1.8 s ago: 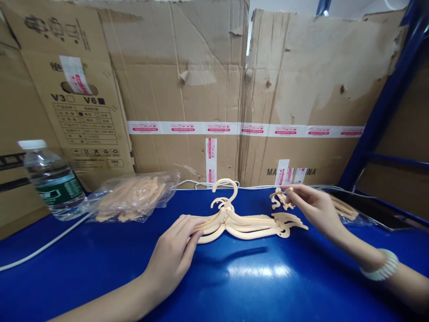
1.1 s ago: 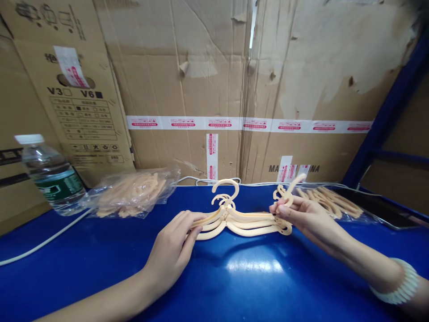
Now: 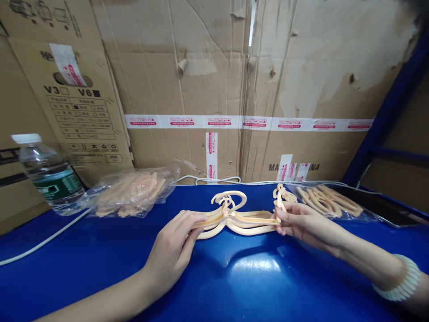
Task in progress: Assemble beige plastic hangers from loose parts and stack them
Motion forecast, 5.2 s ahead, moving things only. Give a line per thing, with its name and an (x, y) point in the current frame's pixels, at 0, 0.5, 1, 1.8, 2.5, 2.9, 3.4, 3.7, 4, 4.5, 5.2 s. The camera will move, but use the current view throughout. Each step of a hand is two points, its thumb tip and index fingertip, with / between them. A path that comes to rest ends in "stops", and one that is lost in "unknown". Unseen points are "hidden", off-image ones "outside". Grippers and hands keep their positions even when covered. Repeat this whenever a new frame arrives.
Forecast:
beige plastic hanger: (229, 213) (230, 213) (229, 211) (225, 214) (225, 229) (225, 226) (227, 226) (227, 225) (227, 224) (228, 220) (225, 225)
beige hanger end piece: (280, 202) (285, 200) (289, 199) (294, 197) (293, 232) (293, 231) (295, 233) (295, 233) (295, 233) (295, 233) (299, 221)
pile of small beige hanger parts: (284, 193) (284, 193) (284, 193) (284, 193) (284, 193) (284, 193) (284, 193) (289, 193) (282, 190) (262, 181) (265, 176)
left hand: (201, 226)/(210, 223) (200, 228)/(211, 224) (199, 228)/(210, 224) (195, 226)/(195, 230) (196, 242)/(194, 251) (198, 239)/(198, 244) (204, 238)/(210, 235) (204, 238)/(213, 234) (203, 236)/(214, 231) (201, 236)/(213, 231) (210, 251)/(213, 216)
right hand: (274, 213)/(279, 218) (276, 209)/(282, 218) (277, 208)/(285, 217) (296, 190)/(290, 192) (295, 232)/(300, 231) (296, 233)/(301, 232) (304, 195)/(285, 188) (299, 194)/(270, 188) (290, 196)/(269, 193) (263, 191)/(260, 187) (264, 244)/(254, 210)

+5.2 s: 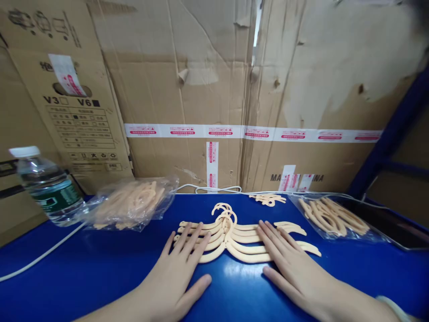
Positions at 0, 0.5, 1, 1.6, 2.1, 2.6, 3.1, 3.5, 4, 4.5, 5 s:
beige plastic hanger: (225, 244) (237, 220) stops
beige plastic hanger: (226, 237) (237, 214) stops
beige plastic hanger: (227, 231) (237, 210) stops
beige plastic hanger: (226, 226) (236, 206) stops
beige plastic hanger: (225, 222) (234, 203) stops
beige hanger end piece: (303, 247) (299, 238) (294, 226) (294, 226) (294, 226) (294, 226) (294, 226) (294, 226) (294, 226) (294, 226) (294, 221)
beige hanger end piece: hidden hidden hidden hidden hidden hidden hidden (256, 195) (256, 183) (201, 243) (190, 229)
left hand: (209, 273)/(212, 234) (230, 239)/(223, 213) (216, 267)/(230, 249) (212, 263)/(224, 245) (214, 265)/(228, 252) (215, 269)/(228, 263) (213, 271)/(226, 265) (213, 271)/(227, 265) (217, 268)/(228, 263) (215, 242)/(213, 251) (213, 241)/(206, 238)

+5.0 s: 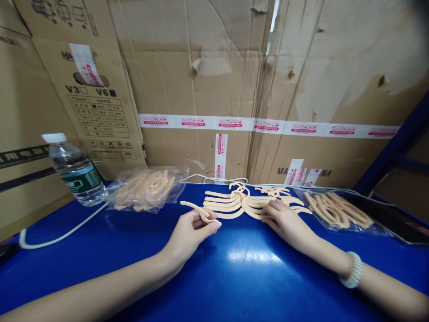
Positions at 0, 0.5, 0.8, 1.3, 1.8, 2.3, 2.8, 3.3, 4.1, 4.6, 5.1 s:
beige plastic hanger: (244, 209) (262, 208) (267, 215) (271, 226) (261, 217) (253, 218) (249, 227) (248, 220) stops
beige hanger end piece: (298, 209) (329, 233) (330, 235) (332, 238) (334, 243) (341, 246) (322, 234) (315, 227) (309, 226) stops
beige hanger end piece: (202, 212) (188, 215) (193, 220) (193, 224) (184, 222) (193, 238) (190, 237) (190, 231) (191, 230) (190, 229) (192, 223)
left hand: (223, 223)/(216, 220) (208, 219)/(202, 224) (212, 224)/(208, 228) (214, 232)/(207, 240) (210, 226)/(201, 231) (232, 305)/(245, 286) (229, 313)/(241, 268) (228, 292)/(239, 257) (225, 283)/(235, 253) (224, 277)/(232, 247) (223, 275)/(231, 246)
right hand: (265, 216)/(263, 218) (279, 220)/(274, 217) (281, 224)/(275, 226) (283, 230)/(275, 231) (281, 235)/(272, 232) (276, 234)/(273, 238) (274, 238)/(270, 245) (271, 230)/(267, 234) (288, 221)/(282, 220) (302, 231)/(303, 229) (301, 229)/(304, 227)

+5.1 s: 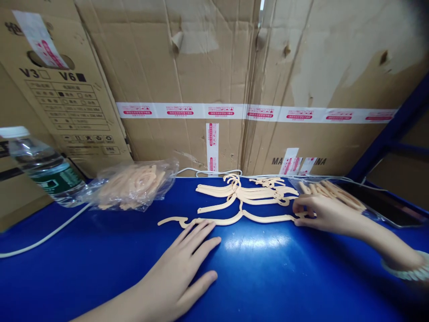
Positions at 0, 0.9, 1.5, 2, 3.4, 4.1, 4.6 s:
beige plastic hanger: (237, 196) (237, 196) (237, 196) (237, 196) (247, 187) (257, 219) (250, 208)
beige hanger end piece: hidden hidden (255, 180) (261, 174) (169, 214) (179, 214) (163, 221)
left hand: (214, 273)/(223, 242) (214, 280)/(227, 254) (214, 288)/(231, 266) (220, 283)/(234, 265) (192, 221)/(189, 226) (195, 223)/(188, 231) (190, 223)/(182, 227)
right hand: (295, 220)/(298, 218) (283, 190)/(278, 191) (252, 181)/(252, 176) (266, 174)/(265, 178) (274, 204)/(275, 203) (282, 222)/(278, 220) (277, 231)/(275, 229)

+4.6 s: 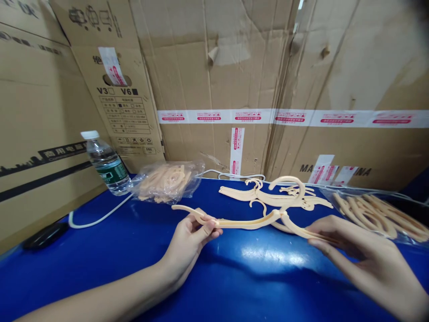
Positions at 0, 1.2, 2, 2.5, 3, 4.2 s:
beige plastic hanger: (280, 214) (268, 224) (268, 221) stops
beige hanger end piece: (196, 215) (205, 223) (206, 218) stops
left hand: (221, 220)/(211, 223) (235, 275)/(247, 245) (235, 266)/(243, 238) (234, 266)/(243, 239) (233, 268)/(244, 241) (232, 278)/(255, 275)
right hand: (311, 242)/(308, 239) (304, 238)/(298, 236) (307, 229)/(293, 226) (307, 235)/(292, 230) (304, 232)/(289, 231) (297, 253)/(306, 265)

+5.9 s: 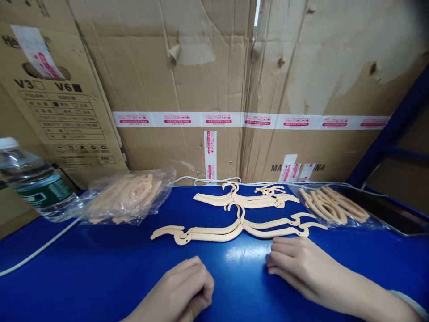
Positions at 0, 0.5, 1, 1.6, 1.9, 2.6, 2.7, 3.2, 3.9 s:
beige plastic hanger: (233, 199) (233, 199) (233, 199) (233, 199) (233, 199) (233, 199) (234, 200) (235, 189) (265, 232)
beige hanger end piece: hidden hidden (257, 187) (262, 183) (243, 222) (190, 254) (188, 252) (170, 243) (173, 235)
left hand: (206, 288)/(205, 306) (201, 298)/(197, 321) (198, 289)/(210, 301) (192, 291)/(206, 305) (207, 289)/(213, 293) (211, 262)/(207, 266) (208, 260)/(205, 263) (198, 253)/(194, 252) (193, 243)/(190, 247)
right hand: (270, 263)/(273, 274) (276, 195)/(274, 198) (254, 193)/(252, 187) (266, 177)/(265, 179) (257, 221)/(263, 222) (245, 216)/(239, 212) (253, 207)/(249, 206) (253, 201)/(255, 202) (280, 237)/(275, 236)

